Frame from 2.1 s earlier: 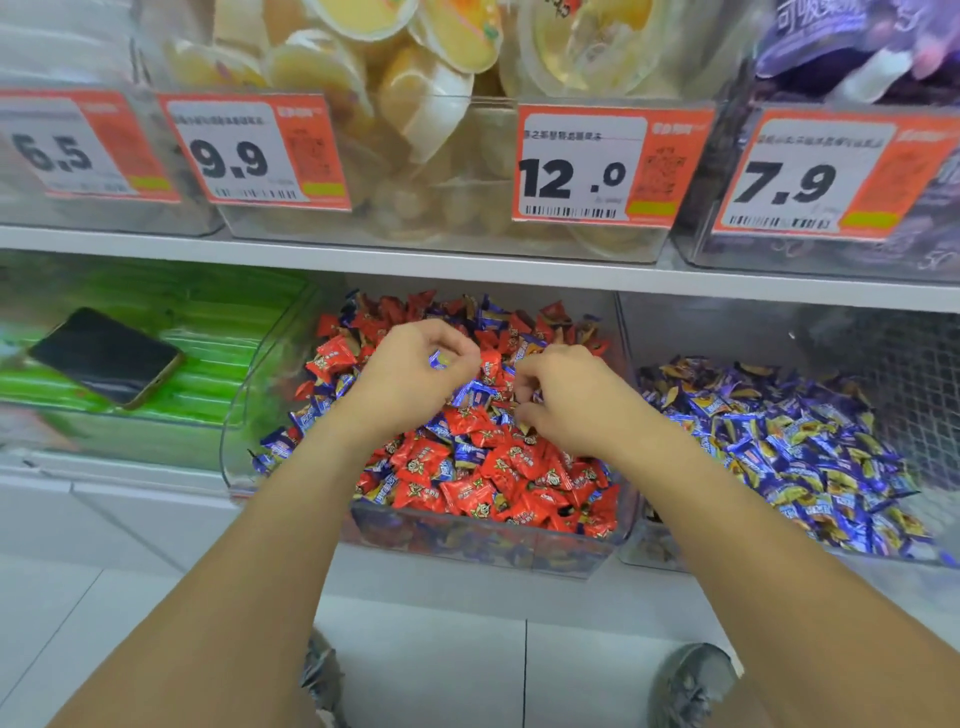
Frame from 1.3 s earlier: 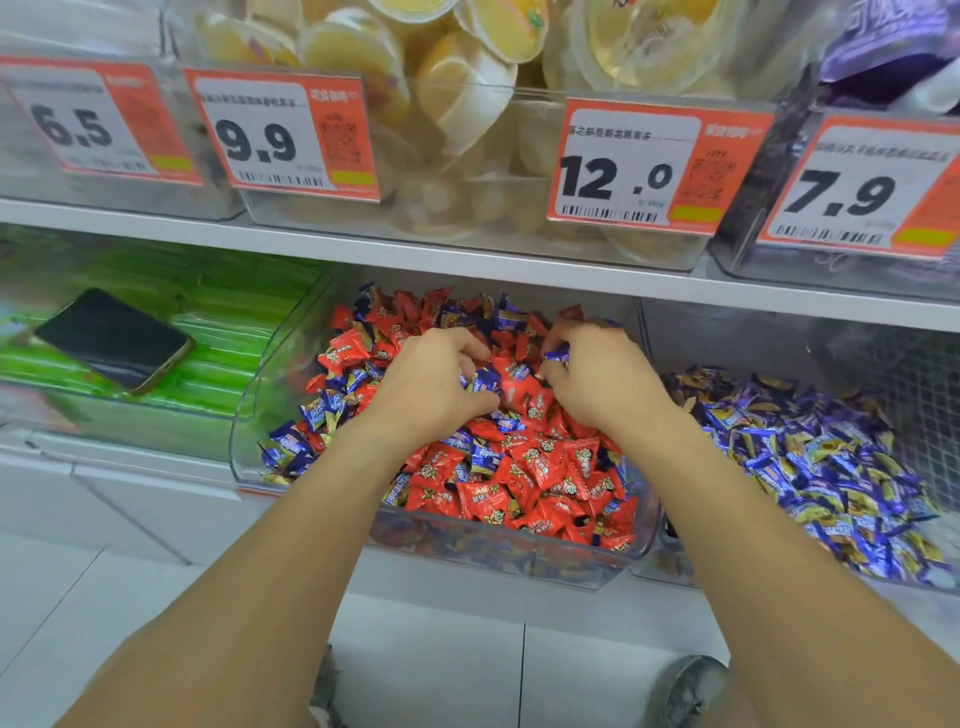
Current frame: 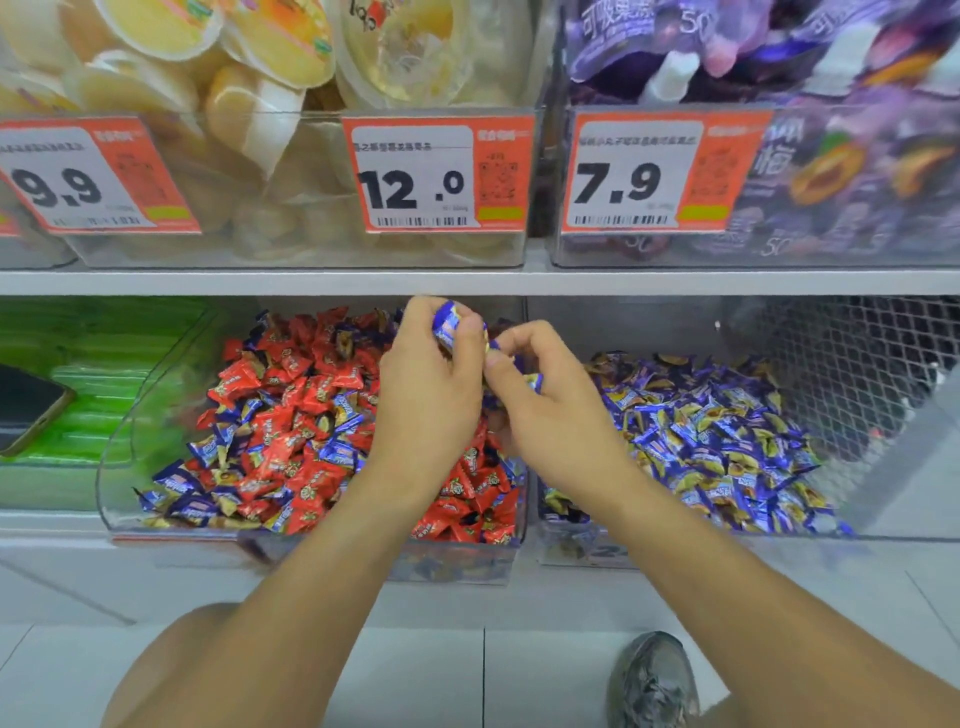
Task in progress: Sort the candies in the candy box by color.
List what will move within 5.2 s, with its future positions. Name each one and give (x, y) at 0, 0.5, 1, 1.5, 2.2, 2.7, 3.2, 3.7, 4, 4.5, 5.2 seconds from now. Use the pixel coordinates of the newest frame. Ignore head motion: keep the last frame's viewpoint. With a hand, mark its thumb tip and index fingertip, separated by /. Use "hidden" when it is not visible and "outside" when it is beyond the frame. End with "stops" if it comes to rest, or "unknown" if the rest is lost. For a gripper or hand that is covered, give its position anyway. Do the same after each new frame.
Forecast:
bunch of blue-wrapped candies: (449, 323) (599, 337) hidden hidden hidden hidden hidden hidden hidden hidden hidden
bunch of blue-wrapped candies: (519, 372) (663, 342) hidden hidden hidden hidden hidden hidden hidden hidden hidden
bunch of blue-wrapped candies: hidden hidden hidden hidden (327, 430) (343, 427) (320, 379) (339, 389) (302, 396) (279, 393) (510, 337)
bunch of blue-wrapped candies: hidden hidden hidden hidden (393, 420) (384, 396) (379, 405) (422, 383) (445, 379) (488, 374) (557, 364)
left hand: (469, 311)/(466, 321) (591, 353)/(609, 312) (455, 402)/(460, 381) (377, 433)/(380, 402) (362, 453)/(361, 405) (351, 447)/(354, 399) (337, 392)/(337, 377) (354, 407)/(358, 401) (318, 402)/(303, 411) (296, 394)/(287, 402) (530, 352)/(525, 340)
right hand: (482, 350)/(484, 357) (617, 331)/(607, 327) (595, 372)/(594, 359) (422, 422)/(413, 379) (386, 447)/(376, 373) (380, 385)/(373, 362) (387, 395)/(372, 372) (401, 396)/(383, 380) (406, 383)/(370, 392) (330, 462)/(312, 444) (534, 335)/(533, 327)

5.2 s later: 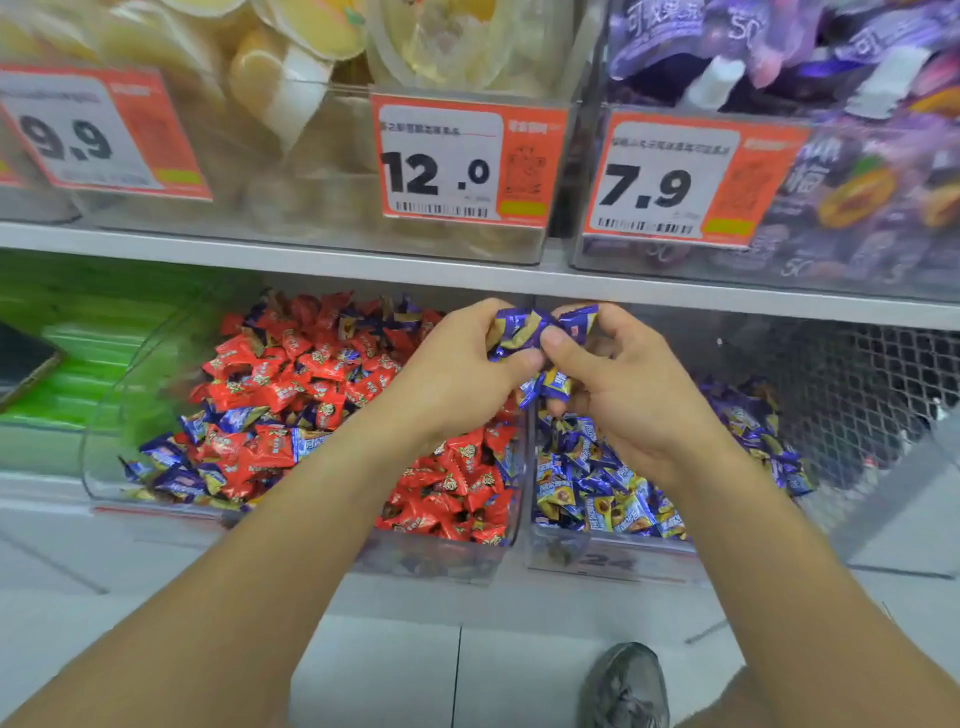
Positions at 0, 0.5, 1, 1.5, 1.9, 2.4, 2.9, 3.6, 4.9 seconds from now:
bunch of blue-wrapped candies: hidden hidden (316, 440) (290, 398) (298, 391) (322, 366) (347, 341) hidden hidden
bunch of blue-wrapped candies: hidden hidden hidden (354, 428) (367, 406) (383, 380) (400, 374) (633, 343) hidden
left hand: (537, 353)/(533, 341) (555, 373)/(560, 376) (318, 459)/(314, 415) (295, 400)/(281, 403) (306, 393)/(289, 404) (344, 436)/(327, 431) (348, 360)/(357, 367) (590, 386)/(610, 332) (367, 462)/(356, 432)
right hand: (544, 336)/(543, 328) (629, 372)/(642, 332) (350, 430)/(340, 416) (337, 445)/(337, 401) (346, 419)/(359, 391) (368, 398)/(405, 382) (389, 387)/(430, 393) (604, 341)/(594, 343) (368, 427)/(370, 419)

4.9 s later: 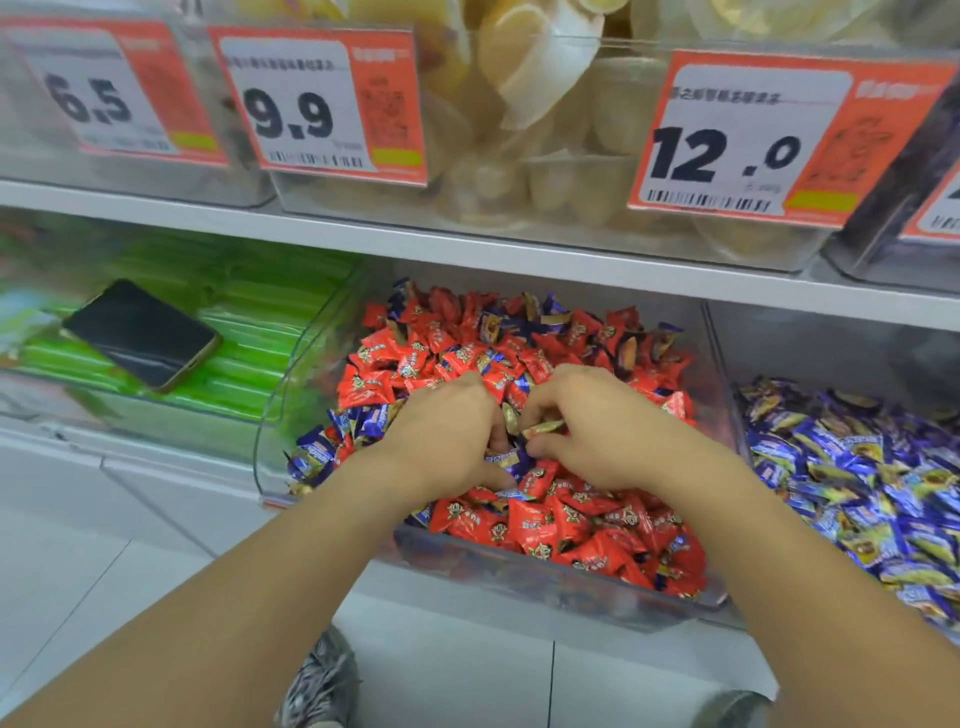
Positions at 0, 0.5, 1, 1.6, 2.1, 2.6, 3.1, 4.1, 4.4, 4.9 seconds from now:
bunch of blue-wrapped candies: (506, 459) (478, 387) (399, 444) (394, 460) (390, 385) (467, 396) (434, 365) hidden hidden hidden
bunch of blue-wrapped candies: (542, 428) (556, 374) (509, 456) (519, 474) (550, 396) (510, 416) (569, 378) hidden hidden hidden
left hand: (520, 478)/(504, 442) (494, 413)/(462, 386) (412, 484)/(417, 468) (422, 497)/(425, 491) (412, 397)/(424, 379) (479, 406)/(462, 388) (466, 369)/(445, 379) (837, 432)/(851, 348) (584, 391)/(577, 346) (518, 386)/(499, 404)
right hand: (523, 440)/(525, 431) (552, 372)/(538, 382) (471, 486)/(459, 458) (499, 491)/(471, 458) (526, 406)/(522, 396) (504, 412)/(495, 396) (535, 378)/(535, 362) (888, 409)/(885, 356) (726, 405)/(712, 385) (497, 375)/(512, 315)

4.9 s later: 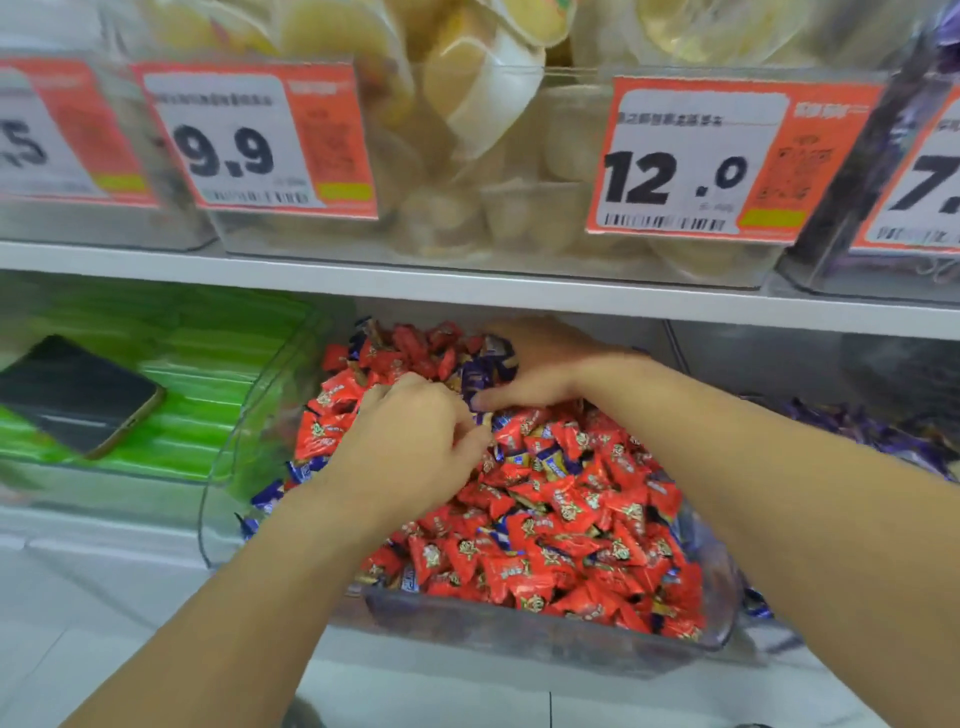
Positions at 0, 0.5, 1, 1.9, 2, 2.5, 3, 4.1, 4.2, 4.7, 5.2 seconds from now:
bunch of blue-wrapped candies: hidden (454, 433) (452, 432) (451, 450) (450, 426) (506, 450) (458, 410) hidden hidden hidden hidden
bunch of blue-wrapped candies: (487, 369) (497, 428) (517, 449) (555, 460) (569, 436) (562, 422) (582, 400) hidden hidden hidden hidden
left hand: (490, 420)/(472, 441) (452, 459)/(463, 373) (485, 524)/(489, 399) (468, 461)/(478, 440) (459, 432)/(464, 413) (522, 455)/(512, 438) (471, 395)/(465, 383) (725, 431)/(745, 384) (639, 456)/(636, 403) (512, 475)/(509, 454) (451, 470)/(447, 401)
right hand: (468, 410)/(479, 347) (463, 480)/(445, 410) (541, 434)/(524, 413) (521, 492)/(516, 453) (532, 457)/(539, 439) (529, 435)/(516, 388) (545, 402)/(548, 415) (828, 411)/(825, 378) (811, 411)/(802, 403) (537, 412)/(533, 345) (525, 427)/(526, 410)

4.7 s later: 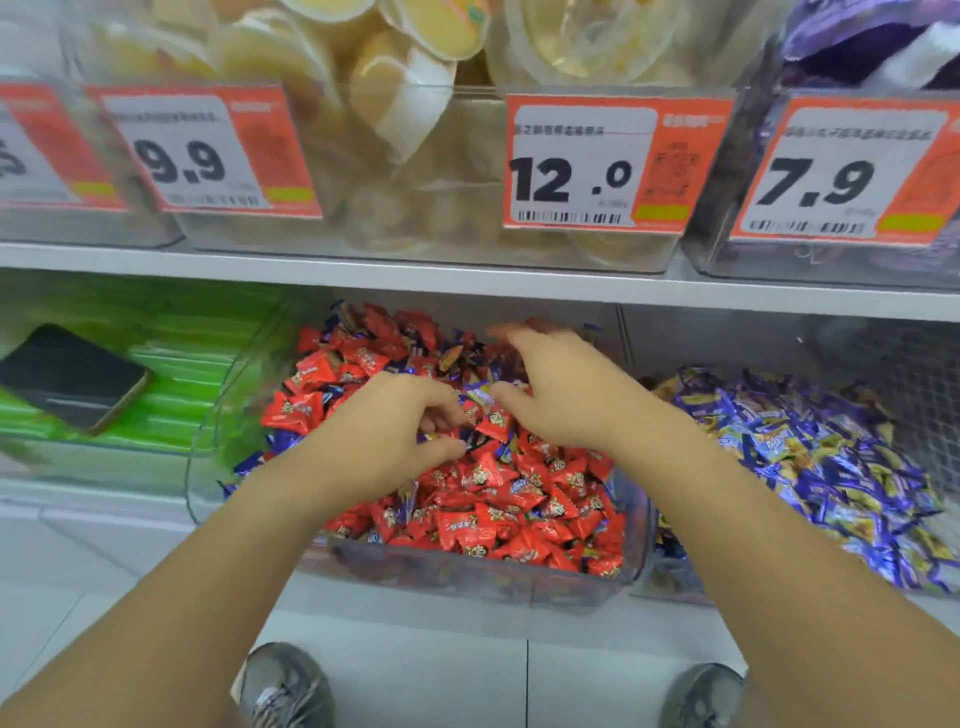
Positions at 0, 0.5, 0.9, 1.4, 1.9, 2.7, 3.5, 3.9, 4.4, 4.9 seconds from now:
bunch of blue-wrapped candies: hidden (396, 413) (408, 400) (375, 375) (423, 397) (419, 405) (631, 352) hidden hidden hidden
bunch of blue-wrapped candies: (480, 396) (489, 392) (480, 380) (449, 431) (495, 382) (507, 380) (673, 403) hidden hidden hidden
left hand: (465, 443)/(463, 424) (413, 440)/(412, 378) (400, 396)/(413, 385) (368, 365)/(375, 361) (416, 381)/(438, 393) (456, 422)/(442, 403) (668, 330)/(646, 353) (739, 402)/(748, 357) (439, 507)/(445, 465) (399, 512)/(401, 479)
right hand: (489, 386)/(487, 325) (480, 400)/(481, 384) (470, 382)/(474, 368) (436, 445)/(422, 397) (472, 390)/(460, 398) (505, 376)/(515, 388) (657, 359)/(639, 351) (778, 397)/(782, 383) (514, 465)/(507, 425) (502, 420)/(512, 429)

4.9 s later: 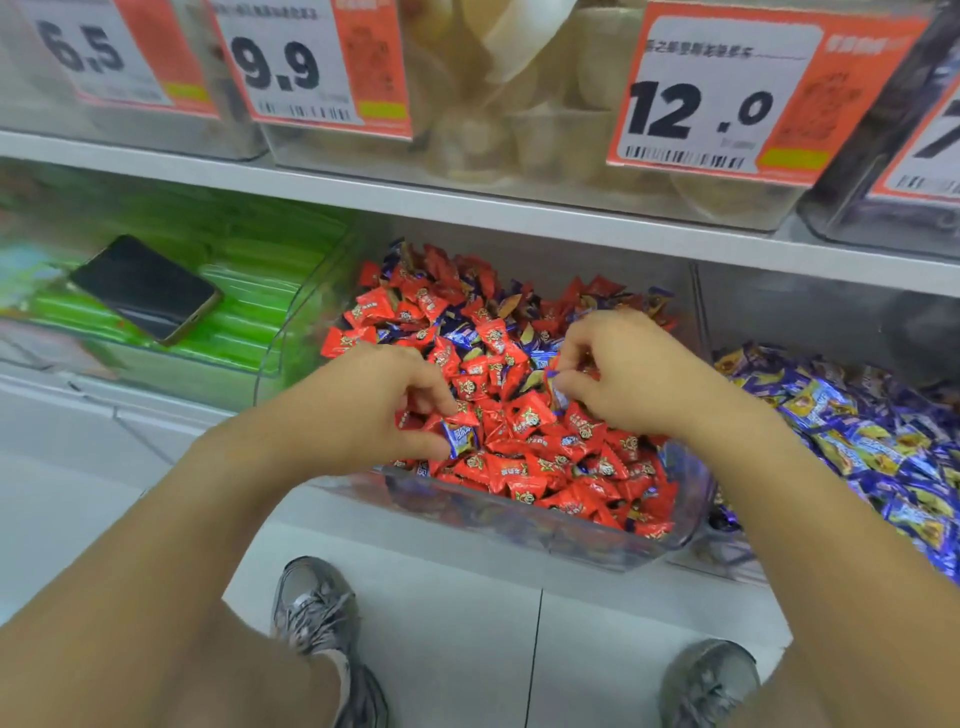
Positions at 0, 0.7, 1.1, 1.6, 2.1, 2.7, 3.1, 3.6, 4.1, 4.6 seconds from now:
bunch of blue-wrapped candies: (458, 438) (488, 330) (483, 338) hidden hidden (497, 342) (465, 328) (509, 332) (517, 323) (680, 357)
bunch of blue-wrapped candies: (557, 381) (549, 362) (605, 340) (603, 316) (573, 337) (567, 339) (563, 341) (558, 343) (603, 289) (790, 362)
left hand: (452, 452)/(457, 421) (466, 298)/(453, 295) (466, 303)/(486, 318) (554, 314)/(511, 344) (539, 382)/(517, 339) (502, 322)/(497, 318) (467, 306)/(471, 310) (536, 327)/(518, 335) (553, 346)/(525, 323) (731, 361)/(709, 365)
right hand: (559, 377)/(569, 386) (530, 372)/(547, 371) (566, 342)/(573, 352) (593, 306)/(580, 306) (553, 351)/(555, 333) (565, 326)/(522, 277) (549, 335)/(559, 334) (546, 337)/(555, 327) (599, 289)/(603, 290) (739, 365)/(720, 348)

